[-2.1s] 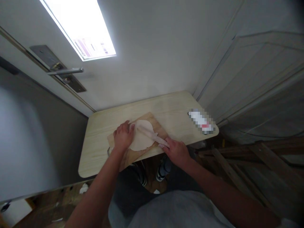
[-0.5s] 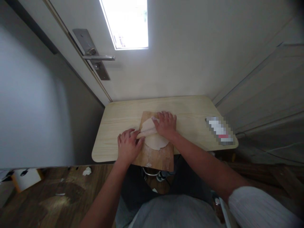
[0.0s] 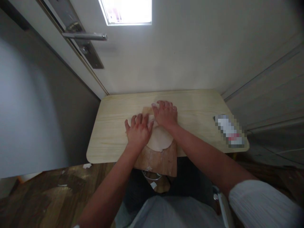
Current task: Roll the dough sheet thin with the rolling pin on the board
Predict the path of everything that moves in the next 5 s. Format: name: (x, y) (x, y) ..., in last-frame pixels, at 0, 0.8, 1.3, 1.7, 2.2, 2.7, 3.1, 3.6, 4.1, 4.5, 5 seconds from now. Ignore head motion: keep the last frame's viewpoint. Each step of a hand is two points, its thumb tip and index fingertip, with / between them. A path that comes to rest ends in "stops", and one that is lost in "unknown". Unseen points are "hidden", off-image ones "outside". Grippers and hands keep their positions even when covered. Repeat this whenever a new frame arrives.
wooden rolling pin: (152, 124) (155, 128) (152, 144) (148, 144) (149, 139) (146, 135) (147, 137) (149, 139) (143, 130) (142, 123) (141, 122)
left hand: (152, 123)/(148, 115) (153, 130)/(149, 120) (147, 153)/(144, 146) (147, 149)/(140, 139) (144, 139)/(136, 132) (138, 131)/(134, 127) (143, 137)/(137, 130) (147, 143)/(145, 139) (142, 130)/(138, 123) (138, 123)/(136, 121) (139, 123)/(136, 120)
right hand: (154, 105)/(158, 104) (158, 115)/(161, 108) (161, 128)/(160, 119) (155, 125)/(156, 116) (150, 118)/(153, 110) (146, 110)/(150, 105) (148, 115)/(152, 110) (149, 125)/(152, 115) (143, 116)/(146, 109) (140, 108)/(144, 104) (140, 107)/(145, 104)

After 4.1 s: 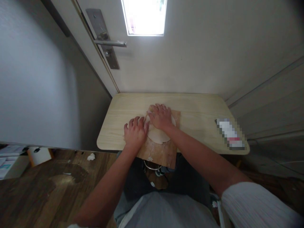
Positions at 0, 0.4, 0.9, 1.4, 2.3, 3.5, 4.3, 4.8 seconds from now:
wooden rolling pin: (148, 124) (147, 118) (147, 118) (153, 134) (159, 146) (151, 130) (159, 145) (156, 134)
left hand: (147, 124)/(144, 118) (144, 118)/(142, 117) (145, 118)/(142, 116) (153, 135)/(149, 125) (158, 158)/(159, 147) (143, 145)/(142, 138) (153, 153)/(154, 145) (152, 142)/(152, 135)
right hand: (149, 112)/(152, 106) (147, 104)/(151, 102) (147, 104)/(152, 103) (156, 121)/(159, 112) (167, 142)/(169, 130) (159, 125)/(162, 117) (169, 128)/(165, 125) (159, 120)/(158, 115)

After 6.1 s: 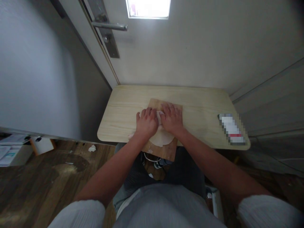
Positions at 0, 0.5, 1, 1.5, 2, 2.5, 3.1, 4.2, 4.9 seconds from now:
wooden rolling pin: (159, 121) (162, 131) (162, 139) (161, 145) (160, 149) (162, 146) (161, 135) (166, 133) (168, 127)
left hand: (156, 117)/(156, 111) (159, 123)/(159, 114) (164, 132)/(160, 121) (168, 142)/(166, 130) (168, 153)/(169, 141) (170, 148)/(170, 136) (169, 133)/(168, 124) (167, 132)/(165, 122) (167, 119)/(165, 112)
right hand: (161, 113)/(163, 104) (163, 119)/(166, 109) (168, 129)/(170, 118) (172, 139)/(173, 126) (178, 151)/(177, 137) (177, 148)/(177, 135) (175, 132)/(175, 122) (179, 120)/(179, 115) (177, 115)/(178, 110)

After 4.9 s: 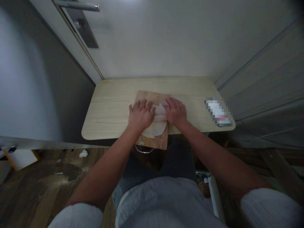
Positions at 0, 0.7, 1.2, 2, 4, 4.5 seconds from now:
wooden rolling pin: (157, 117) (157, 113) (156, 111) (156, 108) (155, 101) (156, 98)
left hand: (155, 109)/(153, 103) (152, 102)/(152, 100) (151, 97)/(148, 98) (150, 88)/(147, 94) (150, 88)/(147, 90) (151, 94)/(149, 91)
right hand: (165, 104)/(166, 100) (164, 99)/(165, 98) (162, 97)/(163, 97) (162, 93)/(164, 98) unknown

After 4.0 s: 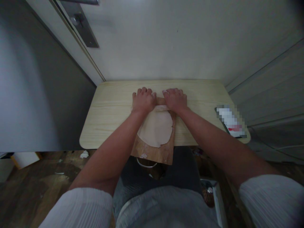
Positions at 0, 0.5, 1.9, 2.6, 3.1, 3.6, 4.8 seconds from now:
wooden rolling pin: (160, 108) (161, 104) (162, 140) (151, 140) (149, 134) (147, 128) (145, 122)
left hand: (155, 94)/(152, 94) (157, 100)/(154, 96) (157, 150)/(157, 138) (147, 151)/(143, 139) (143, 139)/(139, 127) (139, 126)/(135, 117) (134, 114)/(133, 111)

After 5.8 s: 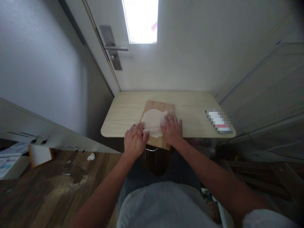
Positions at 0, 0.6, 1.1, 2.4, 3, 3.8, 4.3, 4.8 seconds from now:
wooden rolling pin: (153, 129) (153, 129) (152, 123) (149, 117) (149, 114) (152, 116) (152, 115) (151, 113)
left hand: (148, 132)/(144, 124) (148, 130)/(144, 121) (147, 121)/(143, 115) (143, 108)/(141, 109) (142, 103)/(139, 107) (147, 112)/(144, 111) (148, 112)/(145, 112) (146, 107)/(144, 108)
right hand: (162, 124)/(164, 116) (161, 122)/(163, 113) (159, 115)/(161, 108) (155, 102)/(158, 100) (153, 98)/(157, 98) (156, 104)/(161, 105) (155, 107)/(158, 106) (153, 103)/(157, 103)

